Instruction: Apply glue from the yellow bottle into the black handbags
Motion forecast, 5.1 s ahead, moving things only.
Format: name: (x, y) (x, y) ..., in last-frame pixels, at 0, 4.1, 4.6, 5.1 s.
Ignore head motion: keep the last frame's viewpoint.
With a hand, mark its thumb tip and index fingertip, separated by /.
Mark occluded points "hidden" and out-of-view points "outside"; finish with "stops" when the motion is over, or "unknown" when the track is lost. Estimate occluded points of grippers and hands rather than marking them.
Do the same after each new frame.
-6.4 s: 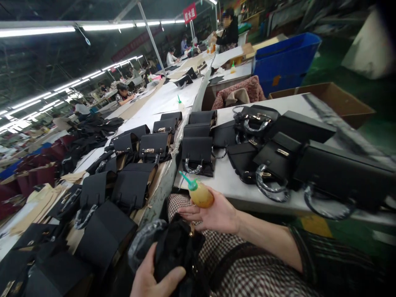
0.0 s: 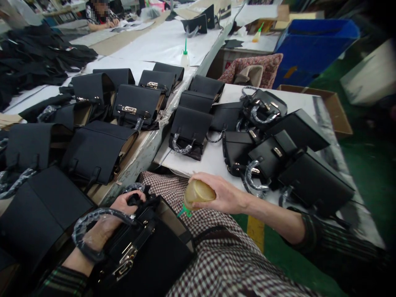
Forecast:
yellow glue bottle with green nozzle: (197, 195) (208, 221) (213, 232) (211, 215)
right hand: (191, 209)/(189, 185) (203, 218)/(202, 212) (210, 229)/(205, 219) (206, 220)/(206, 206)

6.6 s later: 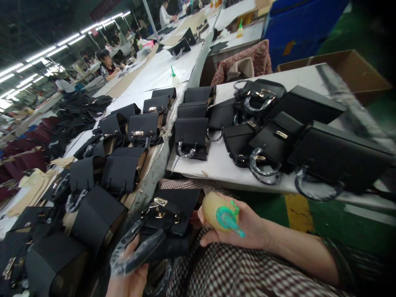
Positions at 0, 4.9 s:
yellow glue bottle with green nozzle: (220, 211) (181, 198)
right hand: (225, 196)/(207, 210) (178, 208)/(179, 179)

